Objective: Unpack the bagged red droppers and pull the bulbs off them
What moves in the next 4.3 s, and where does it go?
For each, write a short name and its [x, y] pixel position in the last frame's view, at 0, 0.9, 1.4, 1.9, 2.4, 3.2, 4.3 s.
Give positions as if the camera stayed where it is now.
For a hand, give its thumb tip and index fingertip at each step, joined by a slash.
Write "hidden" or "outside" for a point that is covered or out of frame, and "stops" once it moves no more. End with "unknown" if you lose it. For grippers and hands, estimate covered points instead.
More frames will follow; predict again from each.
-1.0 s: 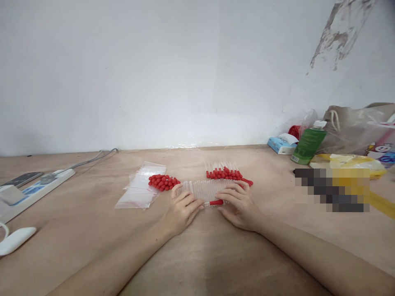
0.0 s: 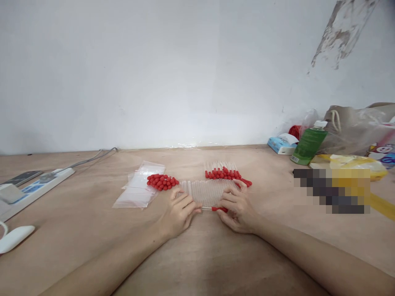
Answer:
red rubber bulb: [219, 209] [249, 169] [247, 178] [246, 180] [246, 180] hidden hidden
clear dropper tube: [204, 209] [193, 189] hidden hidden hidden hidden hidden
red rubber bulb: hidden hidden hidden hidden hidden [237, 170] [218, 206]
clear dropper tube: hidden hidden hidden hidden hidden [234, 164] [206, 207]
left hand: [199, 207]/[202, 207] [192, 193]/[197, 195] [202, 203]/[204, 197] [205, 213]/[205, 196] [200, 208]/[200, 190] [185, 191]/[184, 179] [203, 208]/[206, 207]
right hand: [220, 210]/[220, 212] [249, 169]/[251, 170] [250, 176]/[250, 177] [246, 176]/[247, 178] [245, 172]/[247, 175] [235, 166]/[240, 172] [222, 207]/[220, 205]

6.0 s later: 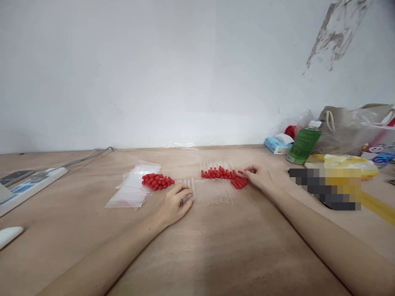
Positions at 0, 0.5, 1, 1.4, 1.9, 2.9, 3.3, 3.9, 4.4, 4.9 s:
red rubber bulb: hidden hidden hidden [238, 170] [226, 204] [230, 204] [253, 165] [242, 175] hidden hidden
clear dropper tube: hidden hidden hidden hidden [208, 203] [201, 206] [176, 179] hidden hidden hidden
left hand: [192, 197]/[195, 194] [189, 195]/[192, 187] [187, 193]/[191, 188] [188, 194]/[191, 187] [199, 207]/[203, 194] [190, 207]/[196, 204] [174, 185]/[178, 181] [183, 195]/[185, 189] [178, 190]/[182, 186] [174, 187]/[172, 173]

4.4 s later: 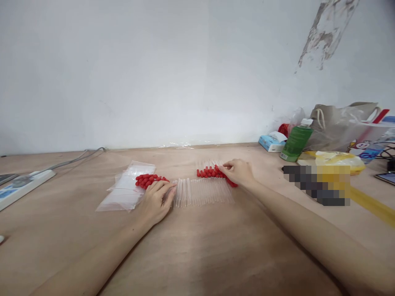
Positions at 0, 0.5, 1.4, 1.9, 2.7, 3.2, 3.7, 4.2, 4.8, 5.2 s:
red rubber bulb: [218, 169] [221, 162] [212, 206] [212, 211] [246, 163] [239, 175] hidden hidden hidden hidden
clear dropper tube: hidden [211, 158] [199, 207] [200, 211] [174, 178] [192, 187] hidden hidden hidden hidden
red rubber bulb: hidden hidden hidden hidden hidden hidden hidden [225, 169] [230, 180] [210, 210]
clear dropper tube: hidden hidden hidden hidden hidden hidden hidden hidden [217, 171] [198, 211]
left hand: [173, 191]/[177, 186] [169, 188]/[166, 174] [196, 209]/[200, 206] [195, 211]/[197, 211] [170, 184]/[175, 178] [195, 198]/[196, 199] [183, 203]/[185, 194] [182, 204]/[187, 198] [183, 210]/[188, 202] [193, 214]/[200, 208]
right hand: [224, 167]/[226, 170] [218, 161]/[219, 167] [215, 209]/[212, 202] [217, 211]/[215, 211] [247, 166]/[246, 161] [238, 178]/[239, 176] [234, 170]/[233, 169] [226, 170]/[223, 172] [225, 185]/[226, 184] [213, 213]/[205, 208]

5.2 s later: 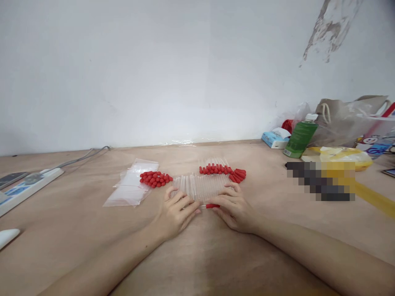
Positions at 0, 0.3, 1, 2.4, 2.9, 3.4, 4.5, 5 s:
red rubber bulb: [212, 206] [212, 209] [229, 190] [244, 167] hidden hidden hidden hidden
clear dropper tube: [201, 206] [201, 210] [189, 198] hidden hidden hidden hidden hidden
red rubber bulb: hidden hidden hidden hidden [229, 169] [225, 160] [210, 211] [211, 215]
clear dropper tube: hidden hidden hidden hidden hidden [211, 151] [199, 212] [200, 215]
left hand: [197, 209]/[203, 203] [197, 210]/[199, 208] [182, 202]/[189, 198] [190, 208]/[198, 203] [189, 208]/[196, 207] [188, 205]/[195, 194] [194, 214]/[198, 213] [195, 216]/[198, 216]
right hand: [216, 208]/[208, 204] [212, 210]/[209, 208] [229, 192]/[224, 190] [243, 165]/[241, 165] [228, 169]/[231, 172] [230, 167]/[227, 164] [214, 211]/[213, 210] [218, 215]/[216, 217]

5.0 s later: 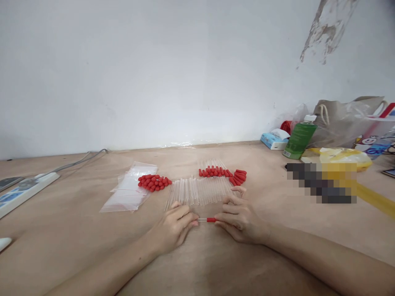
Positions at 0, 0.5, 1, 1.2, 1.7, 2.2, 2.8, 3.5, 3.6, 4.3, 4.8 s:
red rubber bulb: [212, 220] [223, 214] [240, 173] [239, 174] [239, 173] hidden hidden hidden hidden hidden hidden
clear dropper tube: [201, 220] [198, 215] [195, 181] [200, 185] hidden hidden hidden hidden hidden hidden hidden
red rubber bulb: hidden hidden hidden hidden hidden [211, 171] [211, 165] [215, 206] [216, 207] [219, 212] [242, 162]
clear dropper tube: hidden hidden hidden hidden hidden hidden hidden [203, 206] [204, 208] [207, 213] [202, 180]
left hand: [195, 221]/[199, 221] [190, 217]/[195, 215] [196, 190]/[202, 187] [202, 192]/[206, 194] [208, 200]/[208, 197] [206, 201]/[207, 196] [205, 199]/[208, 190] [201, 209]/[205, 206] [201, 211]/[206, 207] [198, 211]/[202, 210] [201, 188]/[210, 183]
right hand: [219, 220]/[217, 222] [226, 216]/[222, 216] [238, 174]/[237, 172] [238, 178]/[239, 179] [236, 177]/[237, 179] [209, 172]/[207, 169] [212, 164]/[210, 166] [227, 214]/[219, 206] [222, 214]/[216, 205] [227, 211]/[224, 213] [244, 165]/[243, 162]

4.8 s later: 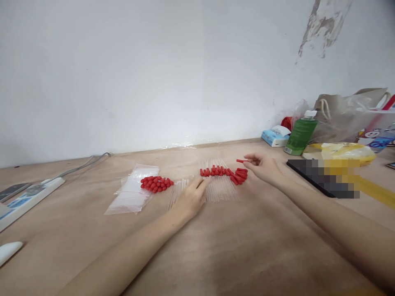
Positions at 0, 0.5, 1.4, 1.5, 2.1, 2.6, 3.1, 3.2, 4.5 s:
red rubber bulb: [242, 161] [240, 171] hidden hidden hidden hidden hidden hidden hidden
clear dropper tube: [203, 180] [208, 186] hidden hidden hidden hidden hidden hidden hidden
clear dropper with red bulb: hidden hidden hidden [214, 167] [217, 162] [213, 204] [214, 212] [214, 213] [222, 223]
left hand: [202, 188]/[211, 183] [220, 198]/[216, 194] [200, 204]/[203, 198] [200, 203]/[203, 198] [200, 203]/[204, 192] [202, 205]/[207, 198] [203, 212]/[203, 212] [203, 212]/[204, 213] [210, 221]/[209, 219]
right hand: [244, 163]/[243, 161] [241, 169]/[244, 170] [214, 165]/[217, 171] [215, 165]/[218, 170] [215, 159]/[219, 166] [228, 205]/[227, 205] [226, 212]/[223, 212] [226, 214]/[223, 215] [237, 226]/[244, 231]

